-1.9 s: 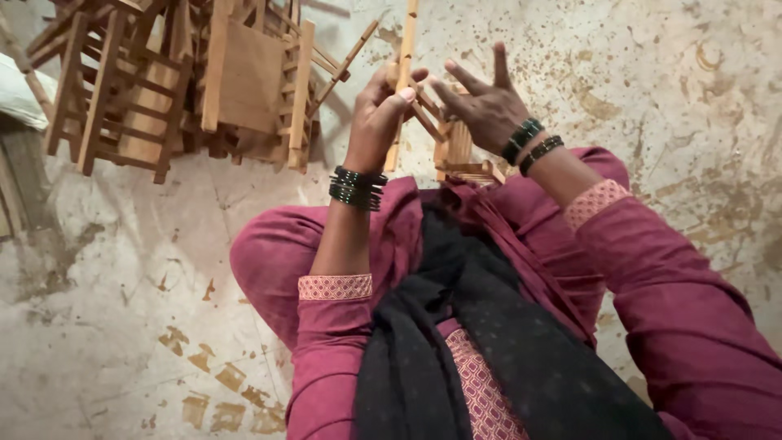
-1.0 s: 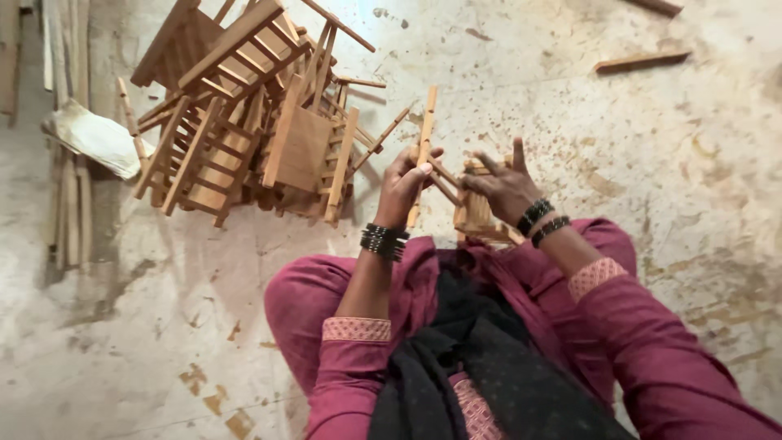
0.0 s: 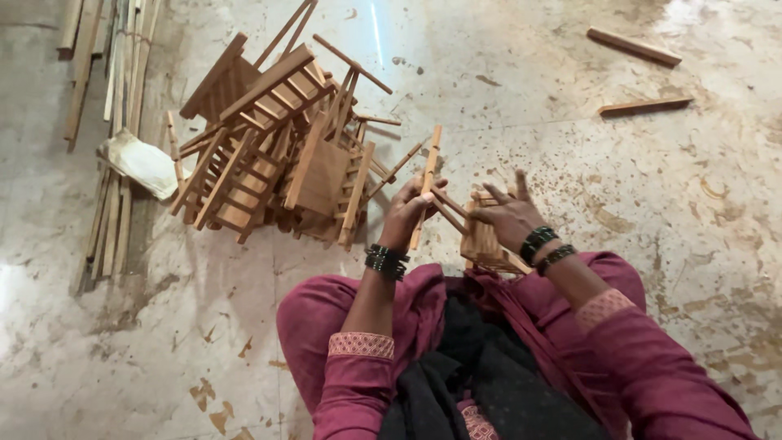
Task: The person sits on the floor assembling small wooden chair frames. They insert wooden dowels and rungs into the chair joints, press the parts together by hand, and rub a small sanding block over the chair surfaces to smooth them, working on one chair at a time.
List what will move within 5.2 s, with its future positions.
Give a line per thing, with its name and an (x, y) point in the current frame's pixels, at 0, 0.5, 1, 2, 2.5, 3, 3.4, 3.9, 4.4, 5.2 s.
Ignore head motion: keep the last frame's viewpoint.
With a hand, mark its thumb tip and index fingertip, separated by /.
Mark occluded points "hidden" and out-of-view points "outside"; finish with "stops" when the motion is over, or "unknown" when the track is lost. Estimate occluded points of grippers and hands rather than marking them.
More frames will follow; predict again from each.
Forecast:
small wooden cart with slatted sides and T-shaped handle: (481, 238) (475, 241) (473, 241) (479, 246) (483, 228) (484, 222) (489, 220) (473, 240) (485, 230) (482, 230)
small dark piece of sandpaper: hidden (449, 179) hidden hidden hidden hidden (453, 242) (472, 214) (425, 203) hidden
left hand: (424, 196)/(433, 182) (415, 195)/(425, 180) (413, 191)/(423, 178) (411, 196)/(420, 177) (406, 197)/(415, 179) (410, 195)/(419, 177) (410, 194)/(418, 172) (406, 191)/(414, 172) (397, 196)/(405, 169) (396, 197)/(403, 176)
right hand: (495, 212)/(468, 213) (481, 217)/(462, 215) (479, 216)/(458, 209) (464, 245)/(451, 247) (450, 249)/(454, 250) (453, 244)/(459, 246) (452, 253)/(461, 248) (462, 217)/(468, 212) (429, 209)/(433, 193) (426, 232)/(441, 193)

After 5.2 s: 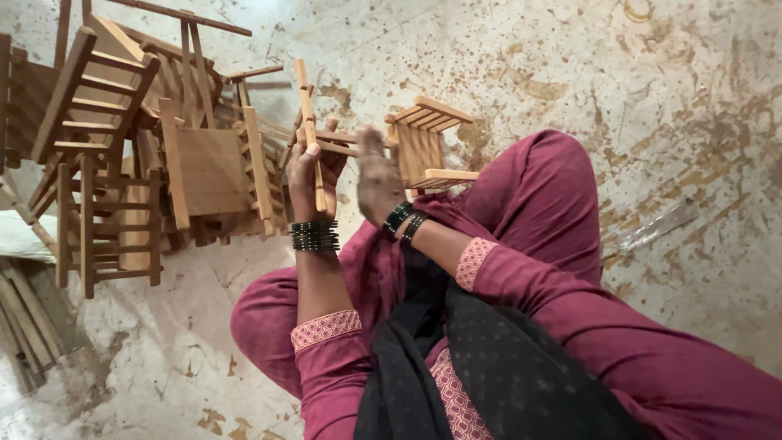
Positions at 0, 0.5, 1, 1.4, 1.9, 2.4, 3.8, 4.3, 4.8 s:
small wooden cart with slatted sides and T-shaped handle: (419, 149) (424, 149) (420, 149) (411, 129) (411, 129) (406, 135) (402, 133) (407, 127) (414, 112)
small dark piece of sandpaper: hidden hidden hidden hidden hidden (483, 176) hidden (489, 99) (454, 91)
left hand: (312, 152)/(312, 124) (315, 154)/(315, 124) (330, 162)/(326, 137) (330, 179)/(313, 157) (319, 164)/(315, 164) (311, 187)/(306, 185) (318, 192)/(308, 176) (327, 189)/(325, 183) (340, 190)/(310, 189)
right hand: (365, 174)/(362, 126) (372, 178)/(374, 126) (356, 199)/(339, 147) (372, 177)/(362, 135) (373, 177)/(362, 147) (466, 189)/(453, 174) (457, 139)/(451, 113) (479, 104)/(476, 78) (453, 86)/(442, 73)

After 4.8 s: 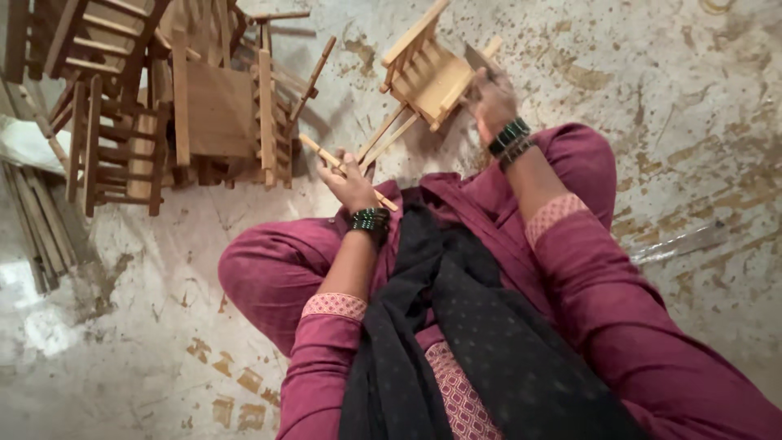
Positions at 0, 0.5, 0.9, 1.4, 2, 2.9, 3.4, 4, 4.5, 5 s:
small wooden cart with slatted sides and T-shaped handle: (433, 78) (420, 42) (376, 81) (385, 68) (391, 71) (394, 72) (392, 73) (391, 75) (393, 71) (391, 68)
small dark piece of sandpaper: (479, 61) (443, 26) (399, 79) hidden hidden hidden hidden (369, 62) (373, 56) hidden
left hand: (346, 150)/(317, 145) (445, 201)/(446, 191) (393, 127)/(337, 99) (401, 118)/(361, 85) (400, 122)/(360, 90) (398, 123)/(360, 93) (395, 124)/(359, 93) (395, 127)/(360, 97) (396, 126)/(361, 96) (397, 123)/(357, 89)
right hand: (478, 55)/(469, 39) (445, 22)/(420, 3) (400, 72)/(379, 67) (377, 104)/(365, 67) (356, 74)/(343, 35) (351, 85)/(345, 47) (345, 79)/(339, 36) (365, 85)/(360, 44) (360, 81)/(356, 25) (355, 88)/(344, 35)

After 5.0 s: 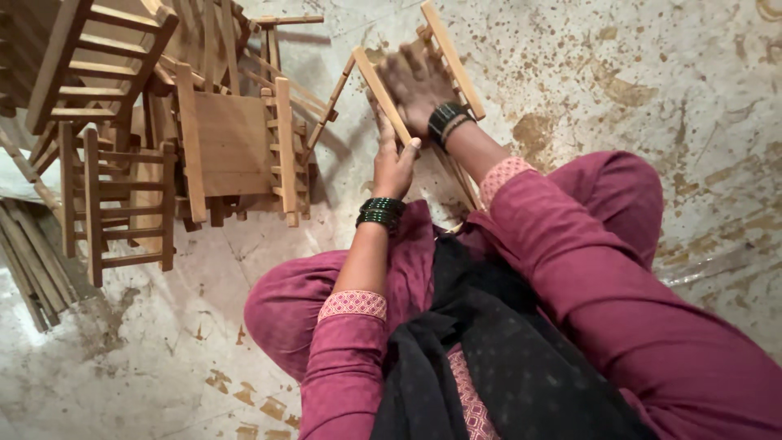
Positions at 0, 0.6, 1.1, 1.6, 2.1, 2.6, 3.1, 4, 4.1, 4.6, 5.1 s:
small dark piece of sandpaper: hidden hidden hidden (399, 42) (416, 43) hidden hidden (436, 114) (443, 110) (444, 101) (424, 89)
right hand: (376, 104)/(363, 43) (393, 116)/(367, 77) (408, 86)/(381, 42) (387, 94)/(389, 40) (409, 79)/(401, 32) (398, 79)/(380, 36) (404, 56)/(399, 16) (445, 160)/(442, 113) (440, 154)/(434, 107) (428, 143)/(446, 95) (414, 136)/(422, 78)

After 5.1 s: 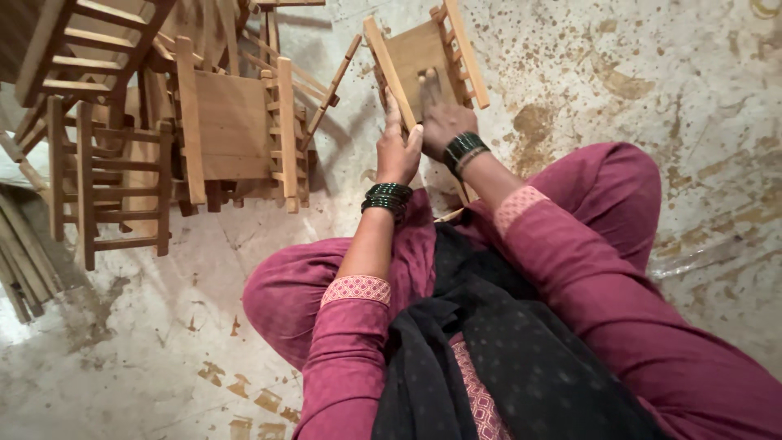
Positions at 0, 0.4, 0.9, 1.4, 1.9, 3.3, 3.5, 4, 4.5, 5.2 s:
small dark piece of sandpaper: (426, 77) (427, 45) (431, 36) (438, 87) (400, 49) (412, 93) (396, 42) (415, 38) (424, 29) (416, 83)
right hand: (415, 125)/(424, 66) (420, 75)/(419, 19) (418, 66)/(425, 12) (423, 119)/(427, 66) (404, 71)/(380, 34) (420, 116)/(394, 74) (392, 60)/(378, 22) (426, 69)/(407, 15) (428, 54)/outside (415, 100)/(404, 63)

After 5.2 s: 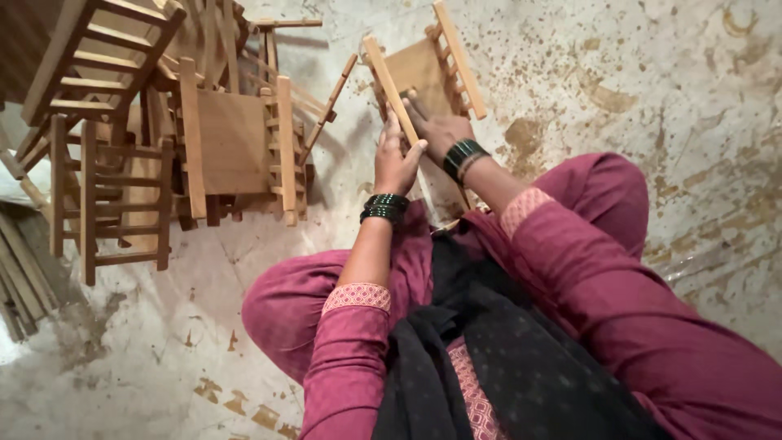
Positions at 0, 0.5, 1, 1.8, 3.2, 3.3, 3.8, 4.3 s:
small wooden cart with slatted sides and T-shaped handle: (418, 81) (421, 83) (419, 83) (445, 36) (404, 82) stops
small dark piece of sandpaper: (411, 98) (422, 103) (488, 136) (489, 132) (447, 127) (444, 123) (428, 103) (409, 80)
left hand: (426, 142)/(389, 104) (430, 135)/(390, 98) (425, 132)/(394, 125) (422, 144)/(395, 103) (404, 138)/(378, 115) (405, 137)/(379, 114) (408, 139)/(385, 114) (408, 138)/(382, 107)
right hand: (410, 114)/(398, 80) (428, 139)/(420, 91) (490, 131)/(488, 116) (499, 99)/(498, 87) (461, 157)/(448, 112) (454, 155)/(437, 104) (445, 161)/(430, 105) (407, 73)/(390, 45)

